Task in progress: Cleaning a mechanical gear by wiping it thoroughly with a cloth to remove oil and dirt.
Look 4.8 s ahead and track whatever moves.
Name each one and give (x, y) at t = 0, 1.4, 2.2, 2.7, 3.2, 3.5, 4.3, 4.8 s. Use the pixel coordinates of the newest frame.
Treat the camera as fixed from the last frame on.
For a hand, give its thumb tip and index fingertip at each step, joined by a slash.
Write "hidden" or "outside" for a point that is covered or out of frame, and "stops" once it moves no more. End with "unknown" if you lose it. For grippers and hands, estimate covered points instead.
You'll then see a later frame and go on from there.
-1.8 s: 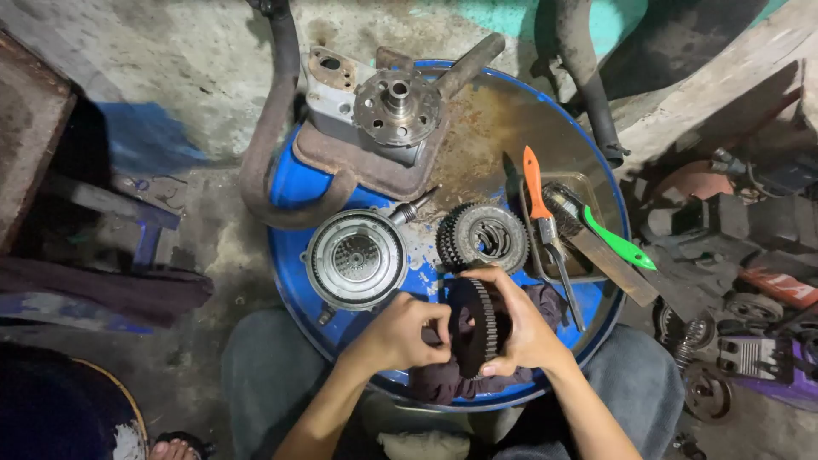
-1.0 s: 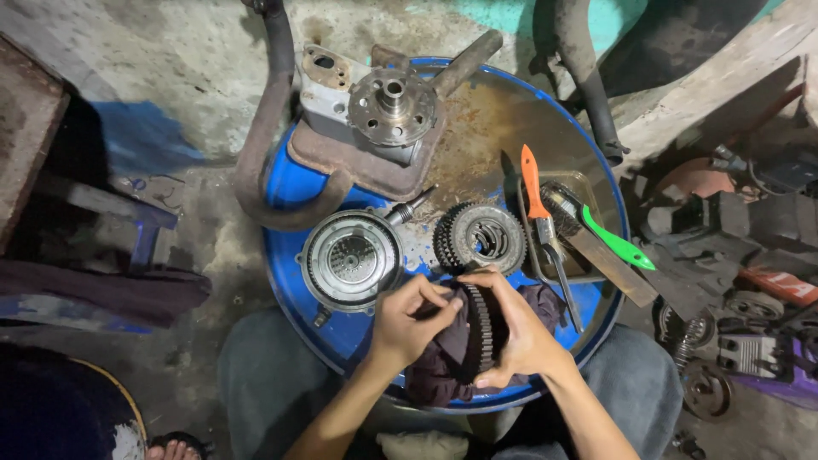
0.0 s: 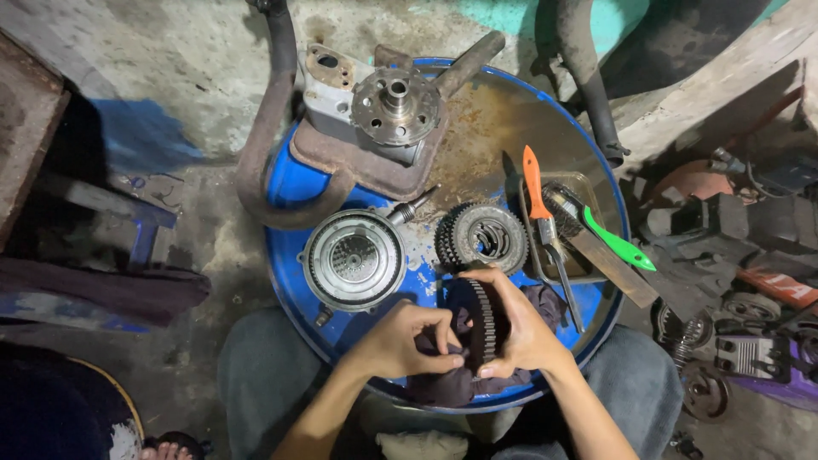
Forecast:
dark metal gear: (476, 325) (471, 322) (456, 322) (452, 321) (452, 322) (452, 324) (459, 325) (459, 325)
dark purple cloth: (450, 371) (451, 375) (470, 368) (468, 369) (466, 366) (468, 366) stops
left hand: (461, 361)/(438, 355) (464, 370)/(441, 357) (453, 306)/(463, 302) (445, 301)/(456, 297) (453, 303)/(459, 298) (455, 307)/(462, 303) (458, 317)/(467, 315) (460, 316)/(470, 315)
right hand: (478, 372)/(462, 276) (468, 373)/(463, 275) (441, 373)/(465, 279) (440, 374)/(464, 280) (440, 372)/(462, 280) (439, 377)/(462, 281) (447, 375)/(460, 284) (446, 374)/(461, 283)

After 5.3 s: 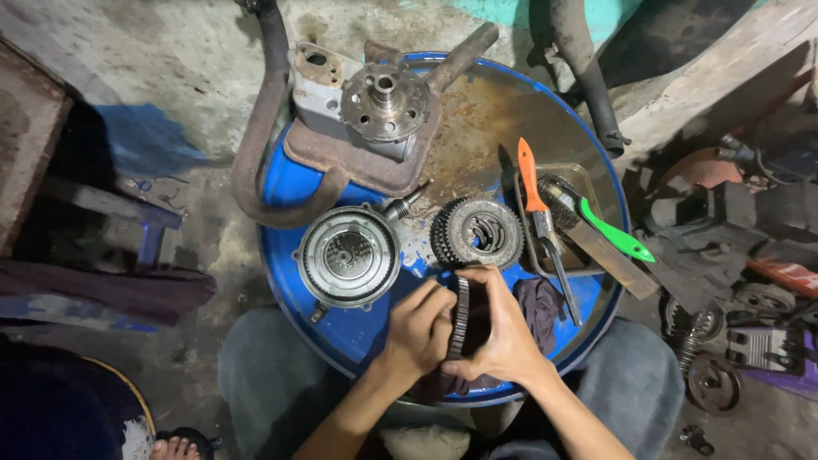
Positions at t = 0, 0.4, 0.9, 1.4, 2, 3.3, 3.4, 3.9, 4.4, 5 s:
dark metal gear: (459, 319) (467, 317) (474, 319) (470, 320) (472, 324) (473, 326) (470, 325) (464, 316) (457, 303) (463, 303)
dark purple cloth: (458, 376) (448, 366) (446, 362) (450, 381) (439, 359) (435, 361) (438, 365) (456, 368) (467, 362) (468, 357)
left hand: (443, 313)/(448, 315) (431, 302)/(437, 302) (444, 298)/(445, 296) (462, 366)/(457, 365) (451, 283)/(447, 289) (451, 286)/(445, 291) (444, 290)/(438, 298) (437, 329)/(433, 324) (454, 321)/(452, 324) (461, 298)/(455, 271)
right hand: (444, 364)/(460, 276) (460, 356)/(463, 272) (484, 363)/(469, 264) (482, 367)/(463, 263) (480, 377)/(466, 270) (475, 369)/(461, 275) (476, 366)/(465, 274) (466, 366)/(454, 266) (461, 339)/(436, 258) (469, 329)/(440, 254)

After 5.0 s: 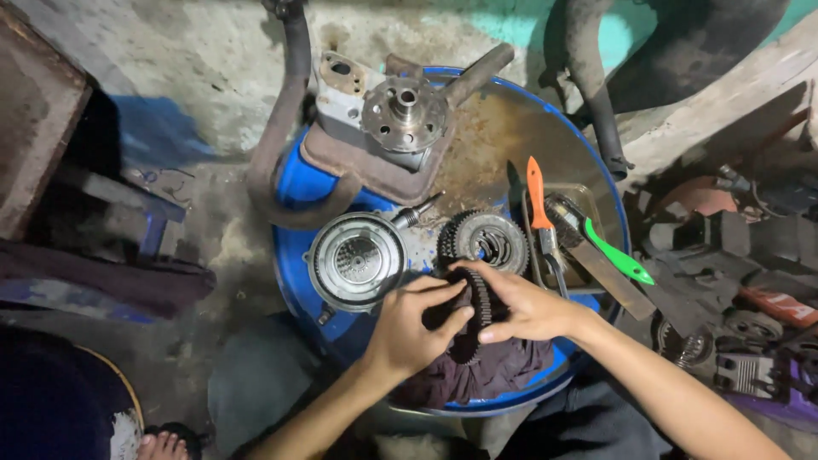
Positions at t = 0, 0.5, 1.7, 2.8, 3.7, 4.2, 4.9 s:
left hand: (469, 310)/(463, 283) (465, 288)/(466, 279) (469, 347)/(464, 347) (471, 341)/(460, 342) (463, 346)/(455, 341) (468, 290)/(468, 278) (439, 316)/(428, 329)

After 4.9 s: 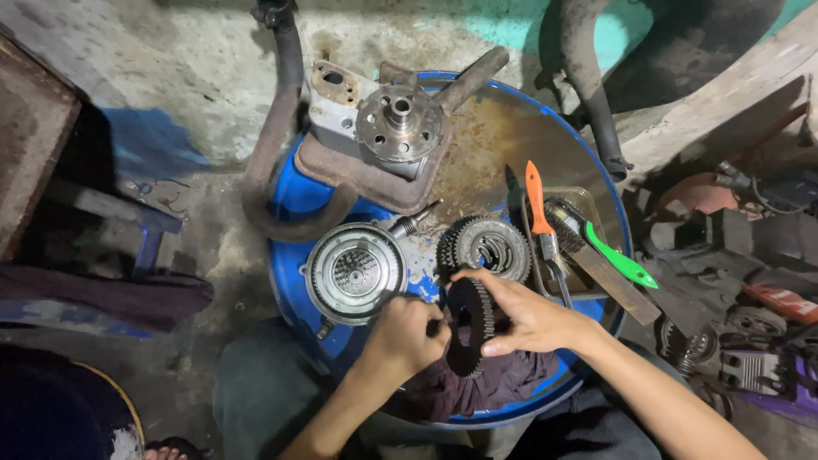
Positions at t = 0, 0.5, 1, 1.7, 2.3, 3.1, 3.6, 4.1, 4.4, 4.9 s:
left hand: (440, 327)/(429, 340) (460, 359)/(465, 361) (453, 304)/(455, 298) (446, 341)/(432, 355) (460, 309)/(460, 309) (470, 306)/(469, 299) (446, 309)/(441, 310) (467, 357)/(466, 361) (468, 312)/(464, 318) (457, 302)/(456, 301)

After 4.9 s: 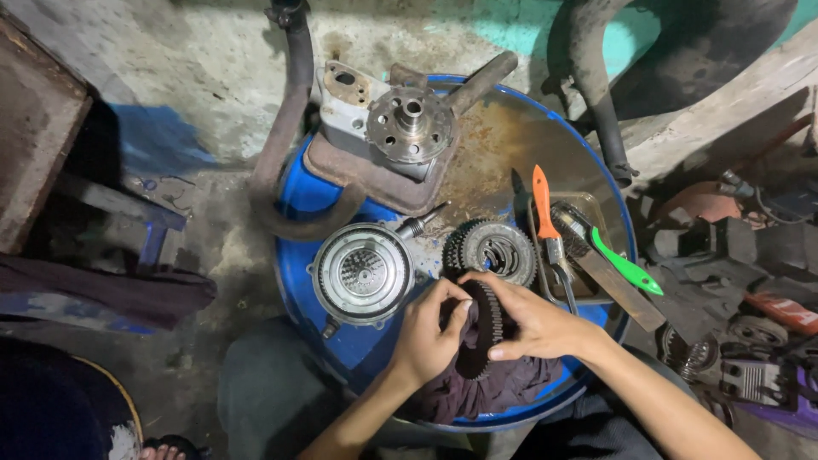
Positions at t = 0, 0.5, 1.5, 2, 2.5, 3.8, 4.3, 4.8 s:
dark metal gear: (478, 330) (472, 331) (479, 328) (477, 331) (500, 319) (526, 278) (518, 272) (459, 310)
left hand: (464, 304)/(462, 303) (430, 318)/(435, 310) (478, 330)/(475, 332) (455, 304)/(452, 300) (444, 303)/(444, 303) (475, 314)/(479, 324) (451, 287)/(488, 279) (404, 266)/(439, 239)
right hand: (487, 357)/(460, 279) (487, 359)/(459, 282) (489, 357)/(459, 285) (489, 361)/(462, 280) (537, 328)/(483, 267) (509, 334)/(568, 251) (564, 286)/(528, 230) (471, 370)/(500, 298)

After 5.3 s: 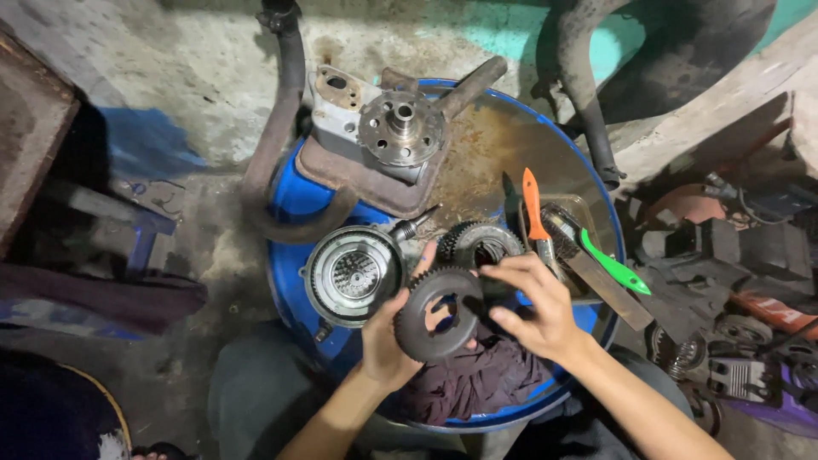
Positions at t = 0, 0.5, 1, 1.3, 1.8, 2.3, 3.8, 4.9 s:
dark metal gear: (440, 314) (452, 328) (451, 324) (434, 312) (421, 304) (434, 318) (437, 311) (441, 321)
dark purple cloth: (476, 381) (476, 381) (476, 381) (478, 376) (477, 358) (469, 359) (468, 380) (466, 378)
left hand: (407, 290)/(433, 242) (436, 308)/(466, 261) (434, 302)/(459, 256) (397, 292)/(435, 242) (395, 285)/(428, 237) (430, 308)/(445, 255) (404, 289)/(441, 247) (423, 295)/(453, 258)
right hand: (494, 312)/(489, 269) (490, 314)/(491, 241) (509, 303)/(504, 241) (482, 315)/(499, 320) (487, 300)/(497, 298) (464, 298)/(465, 291) (425, 360)/(426, 354) (431, 333)/(434, 322)

